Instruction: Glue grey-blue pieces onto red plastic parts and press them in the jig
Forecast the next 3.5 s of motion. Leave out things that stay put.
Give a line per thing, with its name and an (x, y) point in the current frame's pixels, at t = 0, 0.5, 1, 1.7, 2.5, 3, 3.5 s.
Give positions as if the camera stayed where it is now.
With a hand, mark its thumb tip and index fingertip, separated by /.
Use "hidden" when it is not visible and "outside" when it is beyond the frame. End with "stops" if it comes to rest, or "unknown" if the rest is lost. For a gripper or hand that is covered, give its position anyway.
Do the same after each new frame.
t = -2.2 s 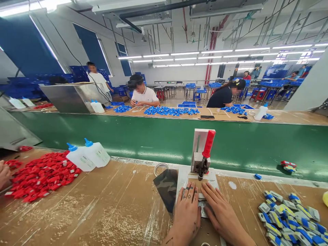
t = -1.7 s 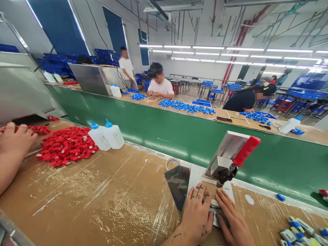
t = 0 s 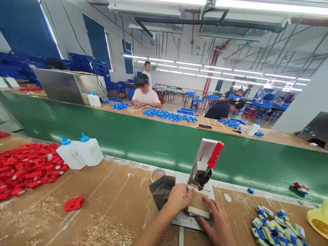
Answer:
wooden glue stick: hidden outside outside outside (208, 241) outside outside
red plastic part: (74, 204) (74, 204) (127, 217) (187, 235) (191, 238) (194, 240) (188, 232)
left hand: (190, 189)/(189, 197) (120, 189)/(120, 186) (129, 208)/(124, 206) (185, 245)/(191, 225) outside/(192, 233) outside/(193, 231) (182, 243)/(188, 227)
right hand: (201, 213)/(201, 198) (210, 228)/(205, 208) outside (223, 243)/outside (220, 231)/outside (212, 237)/outside outside

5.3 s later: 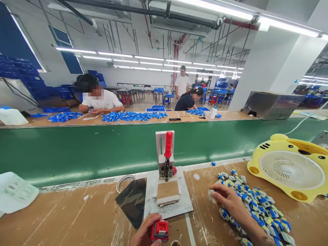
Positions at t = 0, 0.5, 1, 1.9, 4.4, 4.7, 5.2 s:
wooden glue stick: hidden hidden hidden hidden (182, 244) (186, 238) (185, 224)
red plastic part: hidden hidden (172, 230) (163, 192) (166, 187) stops
red plastic part: hidden hidden hidden hidden hidden (160, 236) (152, 229)
grey-blue plastic piece: (212, 195) (193, 233) (181, 223) hidden hidden hidden hidden
right hand: (207, 191)/(203, 192) (194, 245)/(188, 223) (178, 237)/(171, 215) (181, 159)/(176, 166) (183, 231)/(188, 245) (189, 222)/(194, 239) (192, 211)/(193, 228)

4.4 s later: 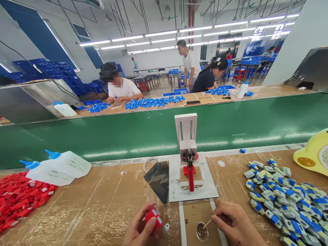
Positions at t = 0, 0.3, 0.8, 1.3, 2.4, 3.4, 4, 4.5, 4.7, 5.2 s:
wooden glue stick: (207, 224) (212, 222) (211, 210) (205, 214) (206, 227) stops
red plastic part: hidden (186, 215) (177, 207) (186, 218) (185, 216) (182, 212) (185, 219) (189, 226) (189, 226) (185, 221)
grey-blue plastic piece: hidden hidden hidden hidden hidden hidden (247, 208) (212, 223) (204, 224) (193, 216)
right hand: (208, 214)/(213, 227) (216, 209)/(221, 224) (219, 200)/(220, 215) (214, 203)/(214, 218) (207, 217)/(215, 234) (205, 227)/(215, 237) (236, 207)/(234, 207) (218, 235)/(207, 209) (204, 236)/(197, 218) (194, 235)/(189, 211)

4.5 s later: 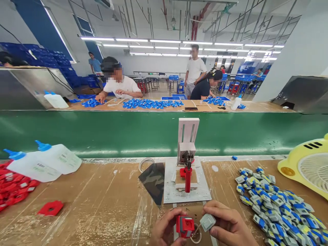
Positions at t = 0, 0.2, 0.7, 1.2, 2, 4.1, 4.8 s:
red-handled press lever: (188, 180) (188, 180) (188, 180) (188, 180) (200, 175) (188, 181) (188, 181)
wooden glue stick: (196, 230) (196, 230) (196, 230) (196, 230) (196, 230) (196, 230) (203, 217)
red plastic part: (184, 173) (184, 173) (184, 173) (184, 173) (184, 172) (218, 148) (218, 148)
red plastic part: (185, 226) (185, 226) (181, 221) (187, 228) (173, 175) (184, 173) (184, 173)
red plastic part: (51, 208) (51, 208) (51, 208) (51, 208) (51, 208) (140, 216) (178, 221)
grey-blue plastic piece: (207, 222) (199, 223) (189, 216) hidden hidden hidden hidden
left hand: (181, 242)/(180, 211) (184, 244)/(183, 214) (178, 234)/(179, 210) (178, 243)/(183, 223) (177, 182)/(177, 176) (160, 219)/(149, 212) (182, 230)/(183, 209)
right hand: (212, 233)/(203, 209) (199, 236)/(193, 217) (190, 233)/(185, 212) (185, 236)/(178, 199) (197, 173)/(201, 186) (203, 219)/(199, 214) (209, 209)/(206, 218)

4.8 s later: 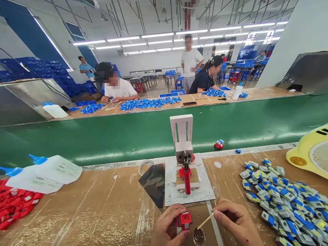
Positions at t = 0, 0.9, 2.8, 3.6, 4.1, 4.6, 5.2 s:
red-handled press lever: (188, 183) (188, 183) (188, 183) (188, 183) (188, 183) (188, 183) (196, 183)
wooden glue stick: (206, 221) (202, 236) (202, 236) (202, 236) (202, 236) hidden hidden
red plastic part: (183, 221) (183, 220) hidden (185, 219) (190, 221) (182, 210) (175, 175)
grey-blue plastic piece: hidden hidden (215, 223) (192, 227) (189, 210) hidden hidden
left hand: (185, 232)/(185, 211) (178, 227)/(182, 211) unknown
right hand: (211, 212)/(209, 220) (203, 227)/(205, 239) (220, 234)/(207, 211) (187, 223)/(195, 225) (188, 241)/(182, 211) (186, 221)/(187, 202) (193, 177)/(207, 189)

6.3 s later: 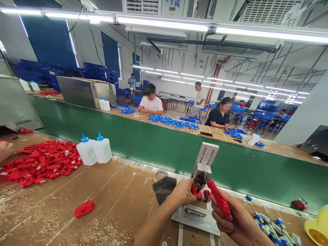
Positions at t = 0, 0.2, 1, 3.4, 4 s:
red-handled press lever: (219, 200) (219, 200) (206, 211) (214, 172) (213, 156)
red plastic part: (205, 196) (205, 195) (241, 180) stops
red plastic part: (196, 191) (197, 192) (197, 192) (196, 197) (179, 203)
left hand: (197, 199)/(198, 194) (197, 199)/(198, 192) (195, 198)/(197, 194) (201, 202)/(198, 197) (174, 208)/(174, 195)
right hand: (218, 187)/(223, 208) (216, 190)/(220, 210) (201, 208)/(203, 218) (215, 174)/(202, 185) (223, 183)/(218, 193)

